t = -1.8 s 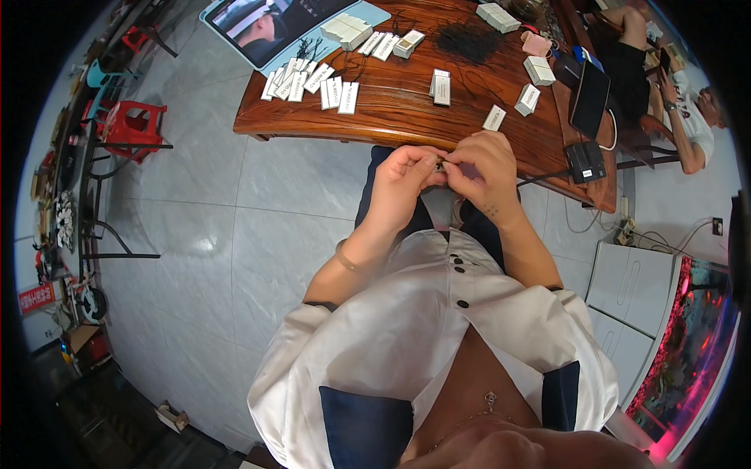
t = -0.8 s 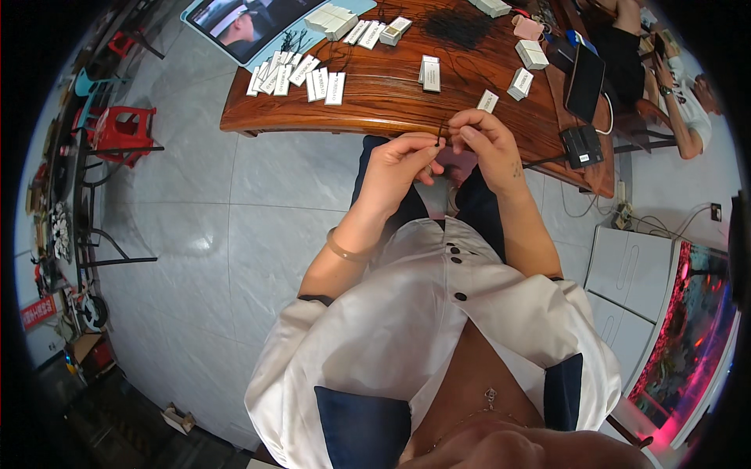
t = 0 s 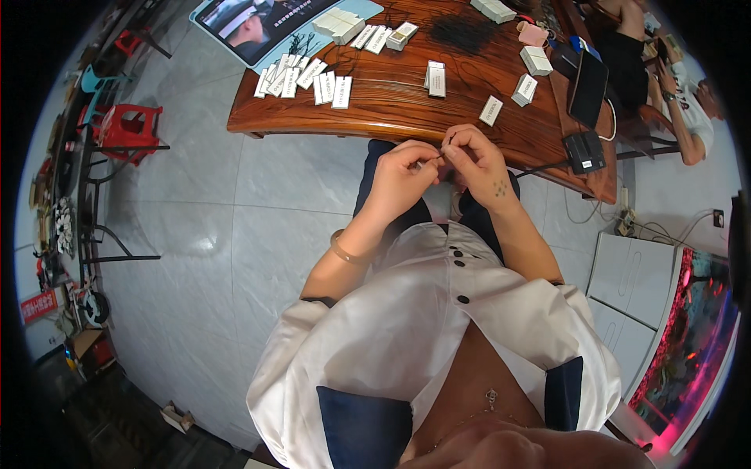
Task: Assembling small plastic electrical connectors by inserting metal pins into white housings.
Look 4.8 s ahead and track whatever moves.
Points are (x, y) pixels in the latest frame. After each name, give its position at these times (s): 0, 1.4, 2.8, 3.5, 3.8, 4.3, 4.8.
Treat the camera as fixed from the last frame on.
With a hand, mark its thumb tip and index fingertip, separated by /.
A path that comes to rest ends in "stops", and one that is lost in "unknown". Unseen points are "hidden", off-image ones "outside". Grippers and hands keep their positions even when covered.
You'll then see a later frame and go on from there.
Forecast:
white paper hang tag: hidden hidden (427, 161) (428, 169) (430, 185) (428, 178) (395, 147)
thin black tag string: (446, 143) (461, 148) (457, 137) (452, 144) (450, 148) (465, 158) (406, 127)
left hand: (435, 161)/(440, 157) (438, 178)/(434, 179) (427, 159)/(424, 160) (435, 164)/(436, 158) (441, 160)/(448, 157) (445, 172)/(446, 171) (392, 137)/(395, 122)
right hand: (448, 149)/(447, 149) (453, 157)/(451, 157) (446, 142)/(441, 143) (448, 146)/(439, 140) (450, 148)/(438, 139) (466, 136)/(452, 135) (439, 115)/(427, 100)

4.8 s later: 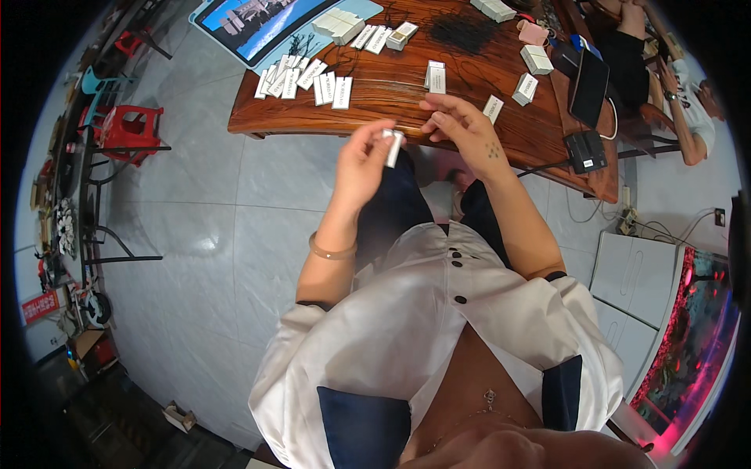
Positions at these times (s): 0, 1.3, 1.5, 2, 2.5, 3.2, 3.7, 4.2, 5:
white paper hang tag: (394, 148) (359, 100) stops
small stack of white tags: (437, 79) (437, 79) (436, 79) (435, 76) (420, 142) (427, 153) (435, 75) stops
narrow white printed tag: (493, 109) (493, 109) (493, 109) (493, 109) (493, 109) (493, 109) (490, 109) (487, 110) (466, 131)
left hand: (392, 138)/(394, 122) (428, 147)/(430, 139) (428, 150)/(430, 142) (424, 146)/(424, 139) (407, 130)/(426, 126) (412, 142)/(433, 137) (419, 151)/(423, 154) (411, 139)/(417, 147) (409, 139)/(425, 141)
right hand: (438, 115)/(427, 101) (440, 101)/(443, 67) (440, 99)/(438, 67) (437, 93)/(435, 60) (425, 164)/(418, 120) (430, 180)/(429, 127) (433, 90)/(438, 57) (481, 128)/(491, 107) (473, 141)/(476, 132)

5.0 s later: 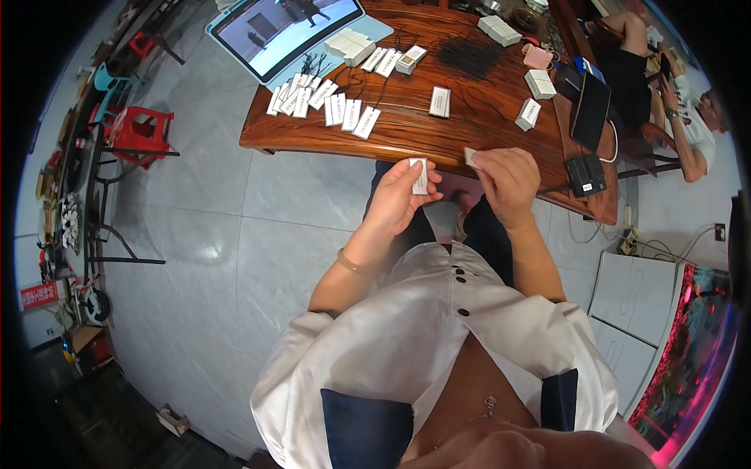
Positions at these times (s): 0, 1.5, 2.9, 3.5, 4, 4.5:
white paper hang tag: (419, 176) (426, 186) (432, 190) (431, 191) (435, 189) (426, 181)
narrow white printed tag: (471, 157) hidden hidden hidden (438, 190) (440, 187)
left hand: (416, 162)/(431, 165) (435, 179)/(442, 173) (436, 184)/(443, 188) (438, 185)/(444, 193) (437, 182)/(448, 185) (425, 172)/(439, 171)
right hand: (477, 166)/(480, 159) (433, 204)/(431, 169) (435, 207)/(435, 170) (434, 209)/(434, 171) (437, 206)/(439, 167) (437, 205)/(446, 165)

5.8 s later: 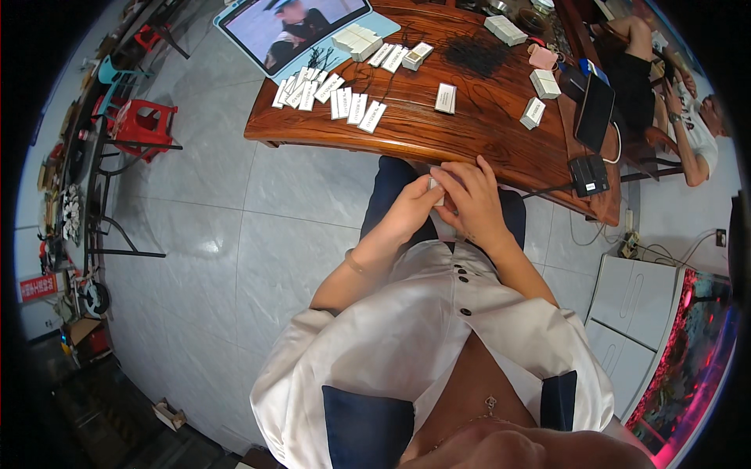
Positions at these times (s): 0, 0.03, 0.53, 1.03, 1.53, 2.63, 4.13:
white paper hang tag: (437, 191) (437, 191) (426, 185) (420, 174) (398, 160) (407, 161) (417, 165)
left hand: (444, 185)/(451, 186) (443, 184)/(450, 186) (431, 178)/(441, 184) (423, 164)/(433, 169) (425, 161)/(415, 154) (434, 166)/(422, 157) (419, 155)/(431, 159)
right hand: (445, 205)/(437, 171) (446, 205)/(438, 170) (460, 185)/(469, 145) (510, 101)/(512, 90) (496, 109)/(500, 107) (447, 182)/(441, 157) (439, 170)/(442, 160)

